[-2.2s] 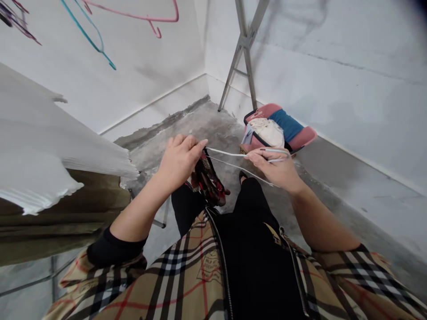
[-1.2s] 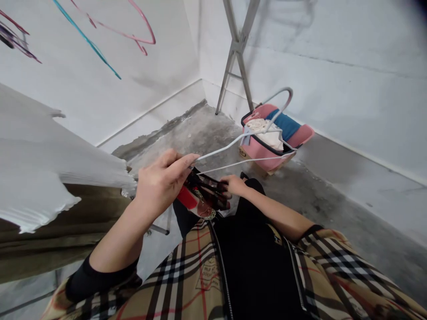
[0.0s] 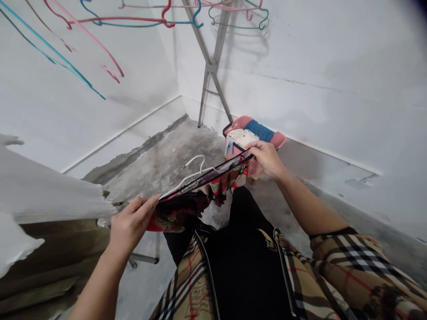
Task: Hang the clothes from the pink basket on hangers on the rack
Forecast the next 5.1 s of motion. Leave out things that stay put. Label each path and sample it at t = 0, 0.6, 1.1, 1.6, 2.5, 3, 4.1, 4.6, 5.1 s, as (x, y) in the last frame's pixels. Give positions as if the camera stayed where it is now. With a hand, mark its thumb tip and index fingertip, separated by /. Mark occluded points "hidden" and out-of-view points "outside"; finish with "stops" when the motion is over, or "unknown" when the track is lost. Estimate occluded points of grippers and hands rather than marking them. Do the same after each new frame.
red patterned blouse: (200, 194) (211, 188) (224, 180) (206, 175) (203, 181) (116, 159) (20, 157) stops
white wire hanger: (202, 176) (178, 156) (188, 147) (143, 136) (139, 135) outside hidden hidden hidden
white lace top: (243, 138) (243, 138) (243, 138) (243, 138) (243, 138) (243, 138) (243, 138) (243, 118) (240, 121)
left hand: (152, 204)/(158, 196) (137, 186)/(137, 179) (110, 187)/(125, 184) (91, 193)/(88, 188) (101, 195)/(96, 195) (142, 200)/(137, 193) (203, 191)/(202, 190) (215, 179)/(212, 184) (214, 177)/(211, 183)
right hand: (249, 152)/(246, 149) (243, 152)/(246, 159) (254, 142)/(255, 145) (214, 139)/(212, 139) (214, 149)/(205, 143) outside (206, 155)/(206, 149) (237, 128)/(238, 128) (237, 117)/(237, 119)

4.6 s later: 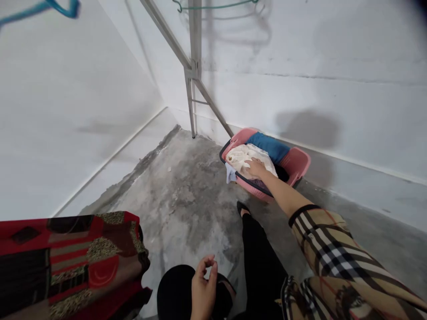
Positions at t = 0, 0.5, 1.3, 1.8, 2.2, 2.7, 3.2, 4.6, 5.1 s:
white lace top: (248, 160) (244, 158) hidden hidden hidden hidden hidden hidden outside
left hand: (217, 262)/(214, 258) (216, 253)/(214, 252) (195, 287)/(179, 256) outside unknown
right hand: (239, 159)/(240, 156) (236, 139)/(236, 140) unknown

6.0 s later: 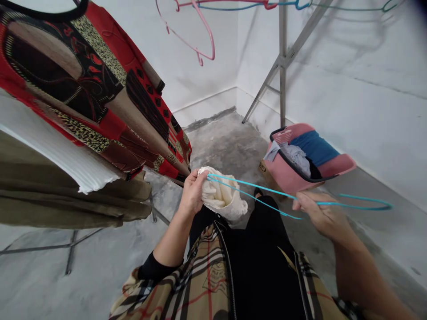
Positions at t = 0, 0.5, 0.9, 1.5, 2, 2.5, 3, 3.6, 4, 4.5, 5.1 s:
white lace top: (223, 194) (222, 194) (225, 200) (226, 198) (225, 199) (228, 193) (232, 191) (245, 190) (253, 188) (247, 174) (187, 100)
turquoise hanger: (274, 197) (262, 198) (254, 190) (253, 179) (248, 178) (224, 174) (214, 166) (229, 155) (232, 153) (182, 92) outside
left hand: (210, 171)/(207, 173) (223, 179)/(221, 182) (244, 204)/(245, 201) (215, 188)/(222, 181) (206, 188)/(214, 179) (193, 186)/(199, 178) (193, 180)/(194, 174) (185, 170)/(190, 164) (193, 168)/(192, 156) (186, 160)/(165, 143) (200, 189)/(196, 178)
right hand: (299, 196)/(298, 212) (271, 193)/(273, 209) (249, 191)/(249, 201) (289, 172)/(285, 167) (248, 181)/(247, 179) (276, 176)/(273, 172) (280, 176)/(276, 163) (310, 159)/(300, 159) (308, 162)/(295, 162) (264, 105)/(252, 70) outside

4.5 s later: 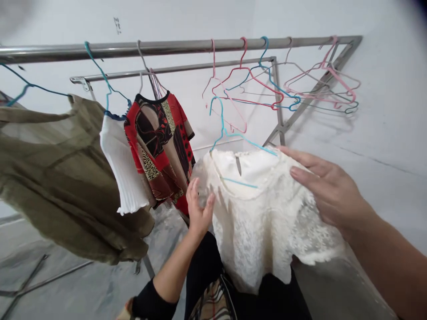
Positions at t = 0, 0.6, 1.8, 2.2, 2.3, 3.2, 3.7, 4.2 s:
white lace top: (260, 218) (201, 143) (209, 151) stops
turquoise hanger: (230, 151) (188, 83) hidden hidden hidden hidden (194, 88) (194, 88)
pale blue-grey garment: (302, 208) (302, 208) (302, 208) (297, 200) (295, 200) (336, 170) (409, 189) (408, 278)
left hand: (212, 195)/(199, 179) (216, 227)/(212, 215) (259, 230)/(256, 227) (257, 224)/(253, 223) (258, 224)/(254, 223) (268, 224)/(263, 219) (291, 212)/(280, 186) (243, 204)/(247, 205)
right hand: (287, 168)/(278, 150) (200, 94)/(194, 84) unknown

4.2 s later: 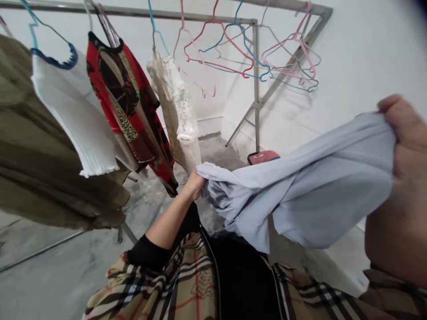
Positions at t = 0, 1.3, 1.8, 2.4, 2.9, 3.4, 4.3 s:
pale blue-grey garment: (300, 187) (229, 186) (229, 167) (188, 128) (177, 142) (210, 163) (223, 169)
light pink hanger: (193, 60) (193, 60) (193, 60) (193, 60) (190, 32) (227, 70) (268, 186)
left hand: (212, 167)/(216, 169) (226, 198)/(226, 205) (204, 172)/(205, 175) (228, 192)/(221, 199) (216, 188)/(211, 194) (215, 181)/(212, 186) (215, 176)/(211, 181)
right hand: (382, 108)/(380, 104) (257, 162)/(255, 162) (282, 180)/(282, 172) (235, 111)/(233, 107) (207, 50)/(206, 57) (237, 113)/(232, 116) (268, 194)/(266, 189)

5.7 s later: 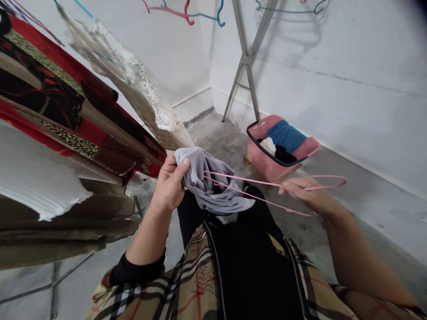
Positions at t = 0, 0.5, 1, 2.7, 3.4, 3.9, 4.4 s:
pale blue-grey garment: (212, 182) (217, 184) (227, 187) (221, 188) (226, 192) (228, 178) (250, 175)
light pink hanger: (267, 191) (270, 193) (255, 185) (206, 158) (230, 180) (215, 162) (241, 159)
left hand: (189, 158)/(186, 155) (198, 161)/(196, 155) (220, 183)/(226, 178) (162, 182)/(172, 168) (178, 200)/(184, 193) (174, 182)/(175, 179) (193, 169)/(198, 170)
right hand: (281, 183)/(282, 197) (281, 188)/(282, 200) (266, 177)/(260, 190) unknown

